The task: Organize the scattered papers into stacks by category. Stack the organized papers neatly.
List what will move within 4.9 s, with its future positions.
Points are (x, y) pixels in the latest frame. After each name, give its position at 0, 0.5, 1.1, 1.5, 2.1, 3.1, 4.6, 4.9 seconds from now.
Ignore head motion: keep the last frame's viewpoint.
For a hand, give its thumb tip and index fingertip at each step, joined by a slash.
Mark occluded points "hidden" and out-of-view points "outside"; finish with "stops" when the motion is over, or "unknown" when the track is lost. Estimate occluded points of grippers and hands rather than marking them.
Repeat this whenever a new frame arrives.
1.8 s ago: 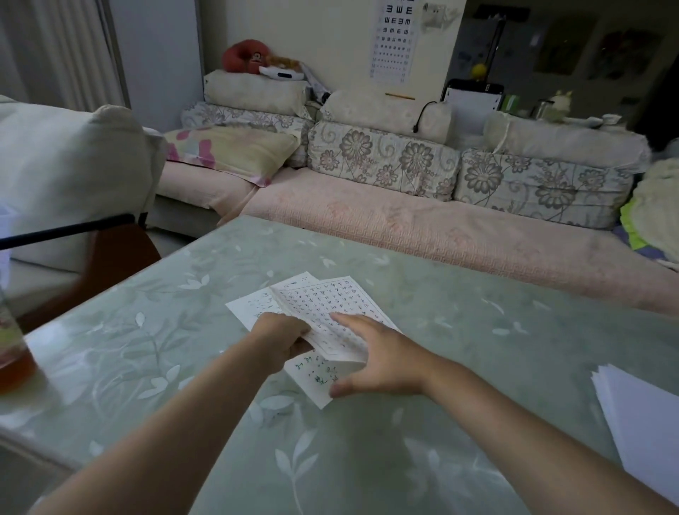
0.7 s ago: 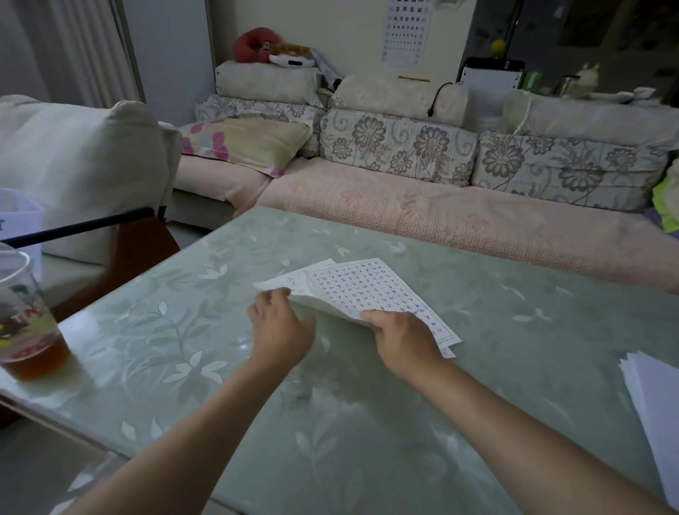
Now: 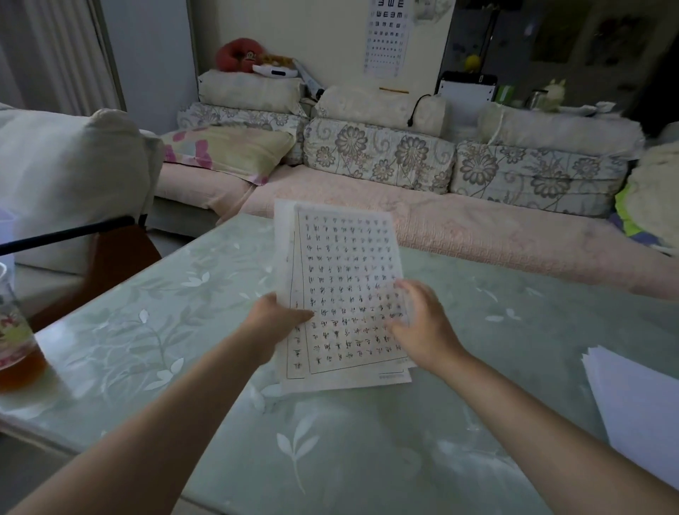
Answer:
handwritten calligraphy sheets: (343, 296) (429, 264) (468, 302) (532, 338) outside (494, 401) (479, 391) (479, 391)
thick stack of white paper: (642, 412) (642, 412) (642, 412) (642, 412) (642, 412) (534, 425) (477, 399) (477, 399)
left hand: (312, 317)/(304, 304) (395, 285)/(384, 275) (433, 259)/(423, 253) (480, 296)/(486, 283) (653, 415)/(622, 391) (459, 374)/(430, 346) outside outside
right hand: (386, 319)/(397, 281) (471, 296)/(478, 277) (520, 297)/(522, 276) (590, 337)/(578, 311) outside (566, 413)/(537, 395) outside outside

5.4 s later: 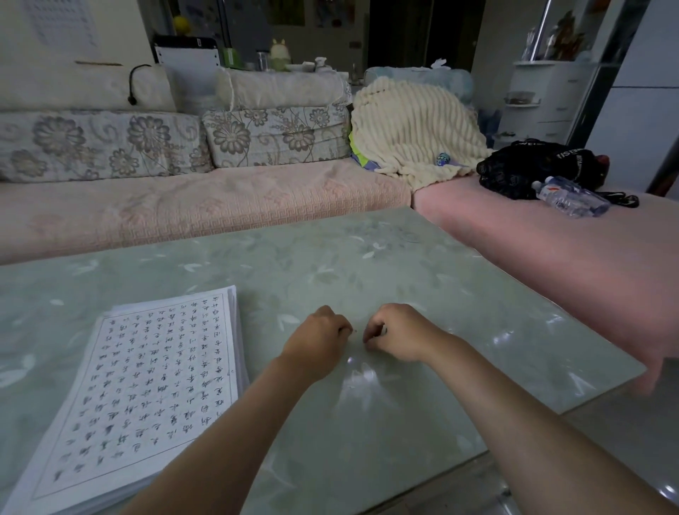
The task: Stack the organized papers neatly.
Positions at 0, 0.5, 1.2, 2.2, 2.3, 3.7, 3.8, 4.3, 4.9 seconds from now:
handwritten calligraphy sheets: (149, 382) (149, 382) (149, 382) (150, 386) (148, 387) (73, 288) (73, 282) (76, 306) (59, 309)
thick stack of white paper: (153, 390) (153, 390) (153, 390) (158, 387) (155, 387) (70, 270) (72, 266) (81, 297) (61, 300)
small black binder clip: (382, 331) (180, 334) (23, 383) (33, 381) stops
left hand: (342, 325)/(350, 328) (150, 331)/(157, 326) outside/(0, 378) (117, 392)/(89, 368) (117, 394)/(90, 370) (13, 281)/(8, 271) (12, 277)/(5, 269) outside outside
right hand: (370, 341)/(362, 339) (187, 333)/(182, 330) (24, 379)/(28, 363) (225, 338)/(222, 334) (228, 341)/(217, 336) (165, 276)/(163, 235) (165, 274)/(167, 235) (165, 260)/(176, 229) (163, 265)/(158, 231)

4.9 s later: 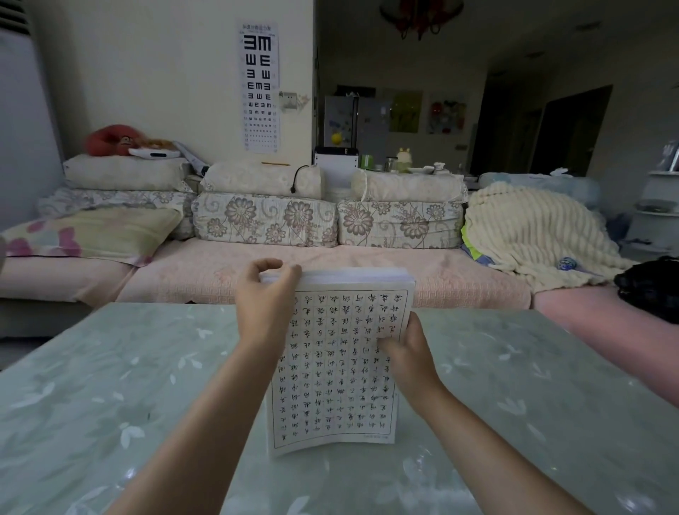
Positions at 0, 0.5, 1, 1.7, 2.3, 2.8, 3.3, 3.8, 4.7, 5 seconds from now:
handwritten calligraphy sheets: (335, 364) (339, 366) (360, 382) (372, 385) (373, 398) (380, 404) (379, 402) (370, 397) stops
thick stack of white paper: (335, 358) (339, 359) (360, 375) (372, 379) (373, 391) (379, 398) (379, 397) (370, 392) stops
left hand: (297, 261)/(286, 260) (305, 329)/(305, 312) (368, 321)/(369, 304) (307, 339)/(303, 336) (297, 326)/(296, 332) (445, 344)/(424, 312) (420, 342)/(417, 331) (291, 364)/(295, 349) (389, 347)/(398, 286) (395, 351)/(395, 336)
right hand: (380, 342)/(381, 315) (387, 325)/(417, 279) (406, 317)/(425, 309) (429, 378)/(431, 359) (438, 379)/(437, 353) (443, 370)/(437, 364) (441, 370)/(432, 352) (437, 374)/(437, 368) (435, 388)/(425, 364) (436, 386)/(425, 362)

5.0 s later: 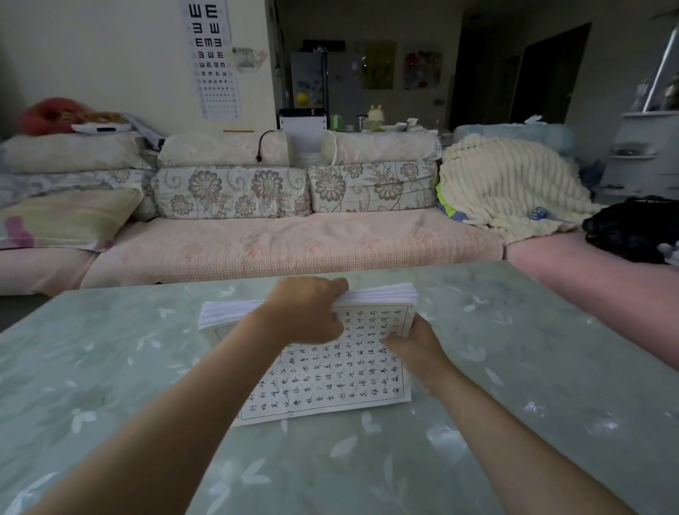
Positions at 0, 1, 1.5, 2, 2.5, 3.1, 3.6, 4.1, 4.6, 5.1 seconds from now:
handwritten calligraphy sheets: (316, 362) (295, 319) (294, 323) (298, 323) (271, 320) (301, 348) (299, 350) (301, 351) (306, 359) (298, 357)
thick stack of white paper: (316, 356) (295, 314) (293, 318) (298, 318) (268, 314) (301, 342) (299, 344) (301, 347) (306, 355) (298, 353)
left hand: (340, 311)/(342, 296) (253, 324)/(246, 301) (231, 273)/(234, 259) (253, 316)/(249, 293) (264, 290)/(257, 274) (219, 324)/(219, 310) (215, 316)/(215, 303) (229, 333)/(213, 309) (333, 305)/(340, 283) (306, 307)/(311, 294)
right hand: (389, 341)/(377, 320) (347, 318)/(341, 285) (346, 315)/(339, 284) (346, 316)/(339, 286) (333, 274)/(361, 204) (365, 316)/(360, 303) (365, 326)/(362, 309) (367, 339)/(361, 324) (366, 338)/(362, 320) (354, 295)/(348, 240)

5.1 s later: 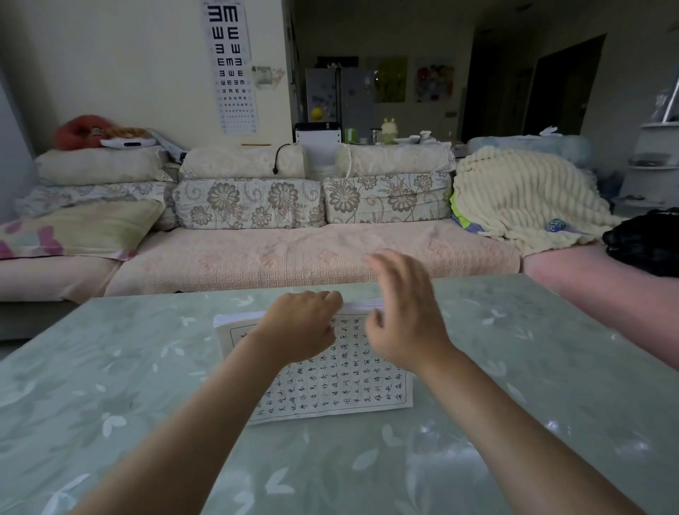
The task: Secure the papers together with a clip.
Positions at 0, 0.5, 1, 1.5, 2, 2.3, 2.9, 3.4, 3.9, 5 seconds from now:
handwritten calligraphy sheets: (321, 367) (315, 364) (310, 363) (312, 364) (316, 359) (335, 372) (319, 365) stops
thick stack of white paper: (321, 363) (315, 359) (310, 359) (312, 359) (316, 355) (335, 367) (319, 361) stops
small black binder clip: (227, 388) (227, 388) (228, 390) (213, 402) (343, 422) (361, 441) (361, 441) (361, 441) (361, 441) (398, 283)
left hand: (329, 318)/(334, 305) (264, 325)/(255, 320) (236, 396)/(246, 384) (213, 412)/(217, 420) (354, 430)/(359, 428) (333, 332)/(339, 327) (332, 316)/(317, 309) (368, 304)/(366, 292) (378, 300)/(369, 294) (377, 299)/(370, 295)
right hand: (378, 307)/(372, 253) (331, 319)/(344, 319) (327, 320)/(340, 320) (329, 317)/(342, 316) (331, 315)/(342, 312) (340, 311)/(337, 306) (368, 315)/(384, 267) (380, 319)/(378, 301) (392, 304)/(388, 308) (402, 285)/(401, 285)

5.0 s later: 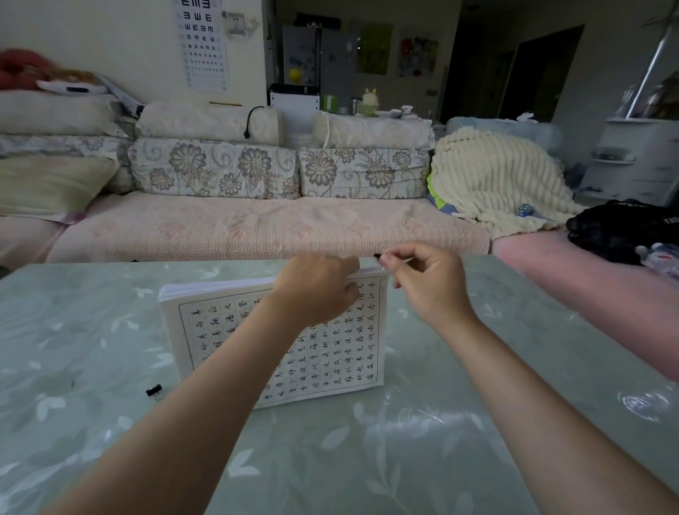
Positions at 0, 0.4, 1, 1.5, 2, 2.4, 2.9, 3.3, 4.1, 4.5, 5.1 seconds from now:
small black binder clip: (379, 257) (351, 288) (375, 262) (370, 269) (370, 271) (367, 268) (367, 274) (371, 273) (381, 279) (381, 277) hidden
left hand: (356, 274)/(348, 270) (356, 281)/(348, 274) (354, 273)/(348, 274) (355, 274)/(358, 266) (355, 275)/(356, 270) (352, 274)/(357, 268) (354, 276)/(353, 271) (357, 274)/(356, 267) (364, 285)/(361, 284) (366, 280)/(366, 274) (308, 292)/(309, 279)
right hand: (383, 259)/(382, 259) (349, 298)/(347, 279) (378, 255)/(374, 257) (368, 263)/(364, 264) (367, 264)/(360, 263) (370, 267)/(361, 261) (363, 270)/(355, 267) (367, 260)/(362, 258) (370, 267)/(367, 270) (369, 260)/(373, 279) (328, 296)/(331, 272)

